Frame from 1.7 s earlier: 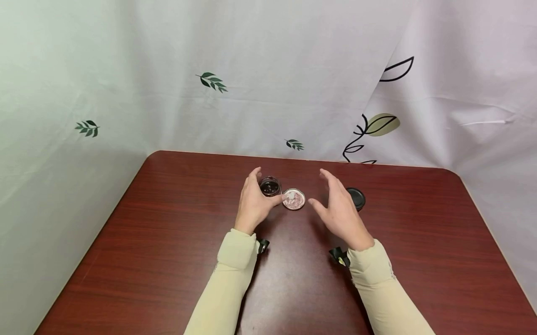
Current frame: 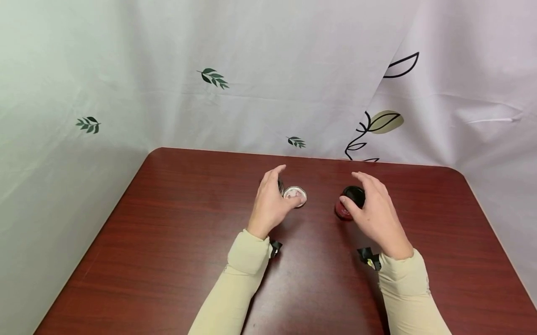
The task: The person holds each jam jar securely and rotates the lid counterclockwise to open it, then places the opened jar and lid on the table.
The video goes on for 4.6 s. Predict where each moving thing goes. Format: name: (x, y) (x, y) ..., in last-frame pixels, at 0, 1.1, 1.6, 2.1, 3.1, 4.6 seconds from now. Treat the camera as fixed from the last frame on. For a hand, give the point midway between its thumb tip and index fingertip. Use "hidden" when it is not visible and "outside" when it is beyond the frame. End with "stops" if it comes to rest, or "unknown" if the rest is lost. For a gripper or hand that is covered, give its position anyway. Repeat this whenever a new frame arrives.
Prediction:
left hand: (291, 182) (317, 194) (327, 199) (332, 202) (341, 207) (349, 205)

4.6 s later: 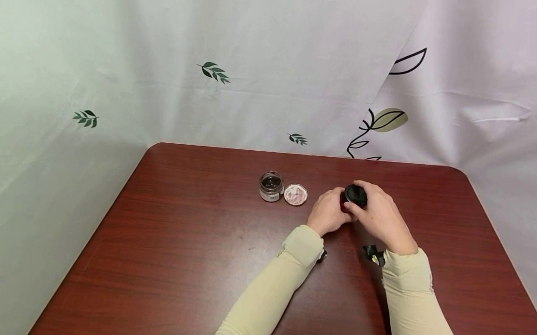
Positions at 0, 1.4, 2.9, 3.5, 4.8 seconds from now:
jam jar with red label: (345, 202) (343, 199) (331, 196) (328, 194) (326, 191)
black jar lid with white inside: (356, 195) (353, 194) (344, 191) (342, 188) (340, 187)
left hand: (350, 204) (348, 202) (336, 197) (332, 194) (329, 192)
right hand: (351, 193) (349, 192) (338, 188) (334, 184) (333, 182)

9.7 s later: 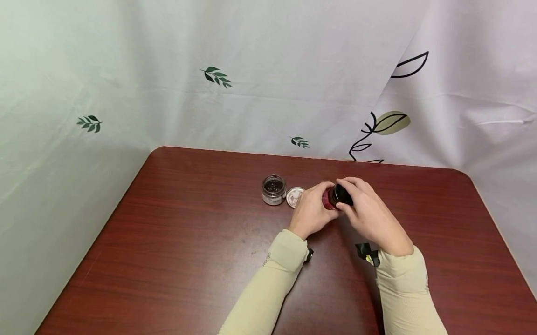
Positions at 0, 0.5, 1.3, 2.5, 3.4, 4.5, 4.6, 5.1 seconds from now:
black jar lid with white inside: (344, 194) (344, 194) (345, 193) (346, 190) (354, 187) (360, 192) (360, 193) (357, 196)
right hand: (337, 193) (337, 194) (337, 192) (339, 188) (347, 186) (356, 192) stops

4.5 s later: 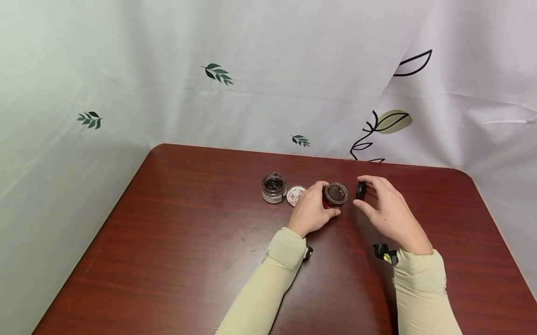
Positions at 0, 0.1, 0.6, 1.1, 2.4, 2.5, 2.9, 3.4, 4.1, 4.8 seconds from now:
black jar lid with white inside: (361, 191) (360, 191) (358, 195) (356, 197) (352, 203) (352, 203) (350, 203) (349, 204) stops
right hand: (356, 191) (356, 192) (355, 195) (353, 197) (349, 201) (349, 201) (347, 202) (348, 203) (352, 206) (350, 208)

